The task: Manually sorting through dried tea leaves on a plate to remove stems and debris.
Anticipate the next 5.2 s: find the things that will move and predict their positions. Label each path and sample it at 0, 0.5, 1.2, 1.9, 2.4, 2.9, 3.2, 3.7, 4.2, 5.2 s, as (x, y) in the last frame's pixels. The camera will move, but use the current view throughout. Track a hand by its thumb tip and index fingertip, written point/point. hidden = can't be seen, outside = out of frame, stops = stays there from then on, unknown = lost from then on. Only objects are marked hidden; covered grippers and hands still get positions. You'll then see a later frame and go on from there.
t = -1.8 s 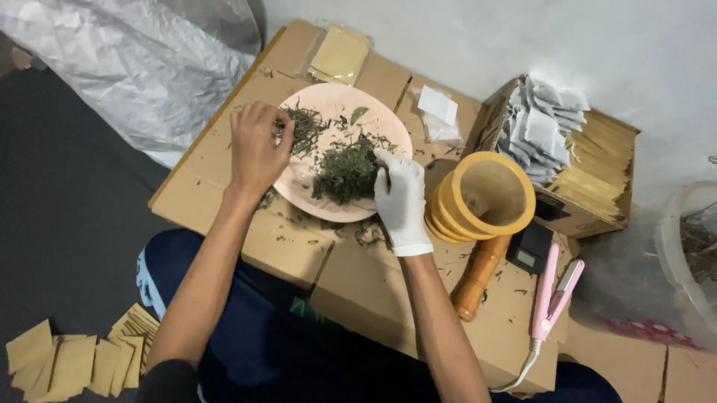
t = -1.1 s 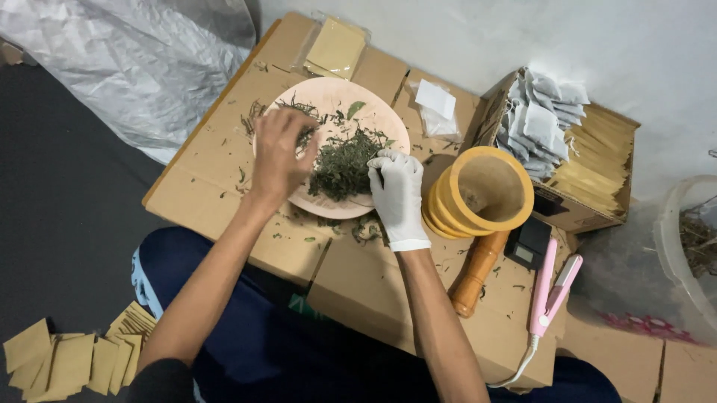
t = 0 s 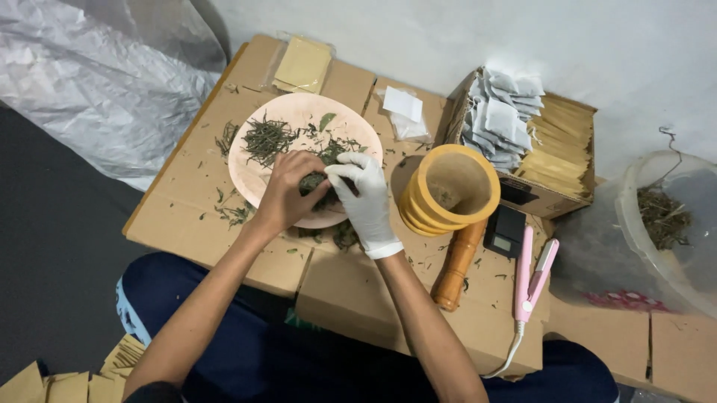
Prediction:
dried tea stem: (327, 172) (332, 169) (331, 170) (257, 131) (254, 130) hidden hidden hidden hidden hidden
dried tea stem: hidden hidden hidden hidden hidden hidden (333, 170) (333, 170) (330, 167) (263, 134)
left hand: (332, 186)/(327, 178) (329, 177)/(327, 175) (326, 175)/(328, 173) (255, 134)/(252, 135) (248, 136)/(249, 134) (269, 133)/(269, 128) (333, 186)/(332, 172) (326, 177)/(328, 174) (324, 172)/(323, 171) (262, 138)/(262, 134)
right hand: (330, 175)/(329, 170) (338, 170)/(337, 166) (336, 171)/(335, 169) (345, 183)/(342, 171) (345, 182)/(341, 174) (344, 169)/(338, 162) (339, 174)/(335, 168) (336, 175)/(335, 168) (339, 171)/(339, 165) (338, 183)/(338, 168)

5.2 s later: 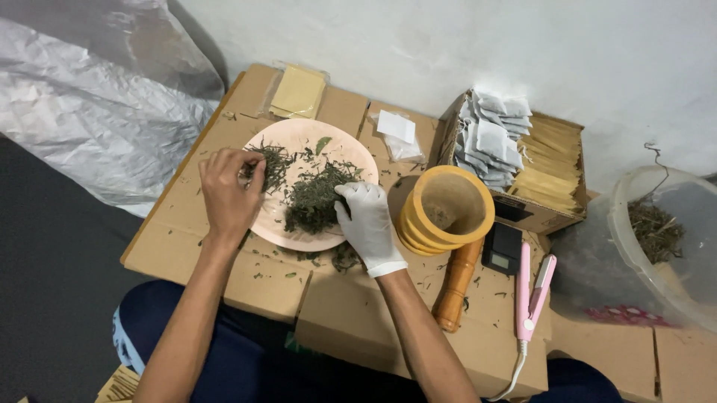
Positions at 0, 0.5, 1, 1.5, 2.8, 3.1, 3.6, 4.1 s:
left hand: (262, 164)/(261, 160) (260, 164)/(258, 161) (293, 192)/(292, 187) (293, 191)/(290, 189) (290, 191)/(290, 189) (291, 189)/(291, 187) (293, 188)/(296, 186) (290, 183)/(289, 180)

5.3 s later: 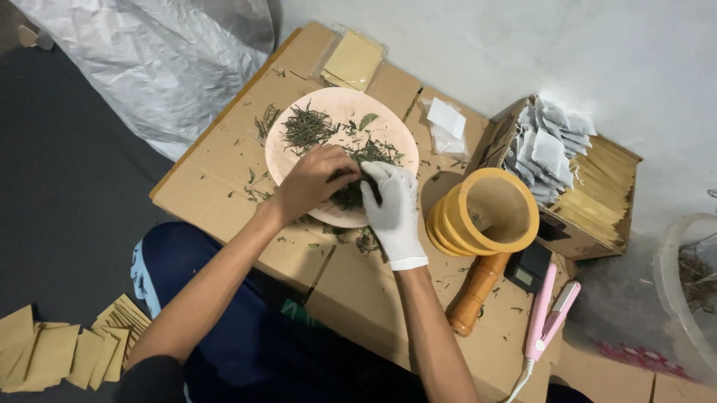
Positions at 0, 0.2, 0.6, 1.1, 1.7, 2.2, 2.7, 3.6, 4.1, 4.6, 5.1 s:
left hand: (357, 180)/(354, 175) (362, 180)/(362, 175) (355, 174)/(353, 169) (306, 129)/(305, 124) (355, 181)/(354, 167) (357, 185)/(355, 177) (358, 184)/(357, 179) (361, 182)/(361, 178) (364, 179)/(363, 176) stops
right hand: (362, 183)/(361, 163) (363, 179)/(361, 170) (374, 176)/(369, 168) (377, 180)/(375, 170) (384, 181)/(379, 163) (373, 183)/(370, 170) (364, 180)/(364, 173) (372, 176)/(370, 172) (374, 178)/(373, 163) (371, 177)/(372, 164) (379, 175)/(377, 166)

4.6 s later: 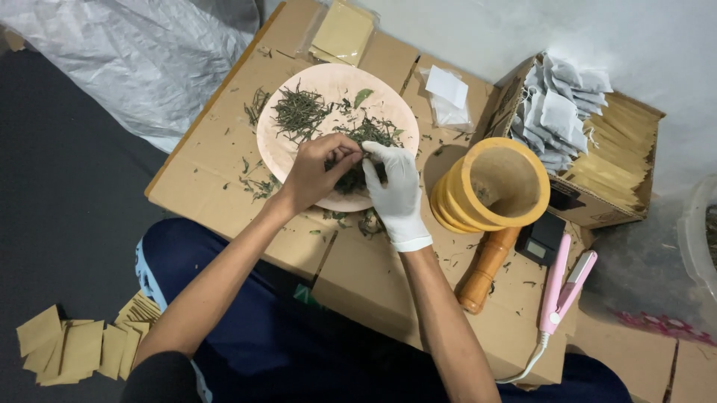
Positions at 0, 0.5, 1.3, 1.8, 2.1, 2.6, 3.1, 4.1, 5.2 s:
right hand: (368, 157)/(368, 144) (376, 155)/(373, 146) (383, 160)/(374, 137) (367, 157)/(369, 152) (368, 155)/(369, 152) stops

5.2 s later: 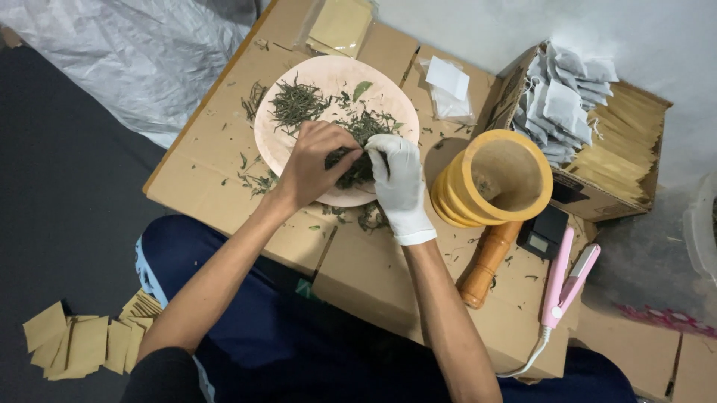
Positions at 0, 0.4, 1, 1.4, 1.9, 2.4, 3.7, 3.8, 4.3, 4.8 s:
dried tea stem: hidden hidden hidden hidden hidden (372, 142) (368, 147) (369, 146) (297, 100) (290, 94)
left hand: (361, 155)/(358, 151) (361, 154)/(362, 149) (300, 108)/(297, 105) (315, 117)/(317, 110) (362, 148)/(360, 144) (369, 145)/(367, 143) (366, 154)/(363, 151) (365, 151)/(363, 149) (296, 103)/(293, 102) (286, 101)/(287, 91)
right hand: (372, 146)/(368, 145) (373, 146)/(369, 144) (382, 146)/(377, 133) (384, 156)/(378, 134) (386, 159)/(376, 137) (376, 154)/(373, 140) (373, 147)/(373, 142) (375, 147)/(373, 141) (377, 148)/(377, 138) (381, 152)/(376, 136)

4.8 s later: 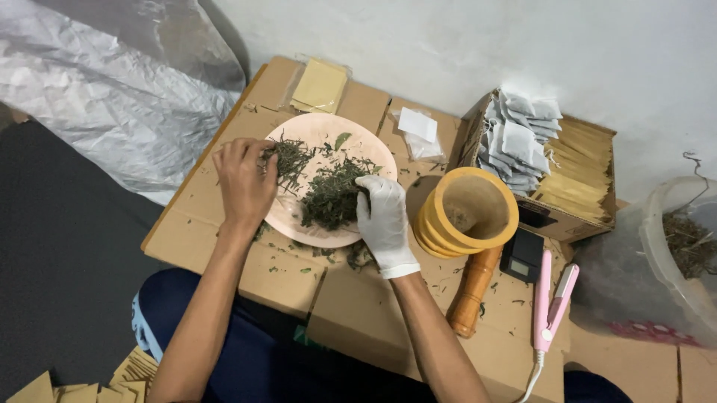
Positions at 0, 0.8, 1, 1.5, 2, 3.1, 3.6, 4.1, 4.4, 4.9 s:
left hand: (272, 158)/(273, 149) (342, 198)/(344, 191) (341, 198)/(344, 191) (345, 198)/(343, 192) (343, 198)/(341, 192) (337, 199)/(338, 196) (341, 191)/(339, 188) stops

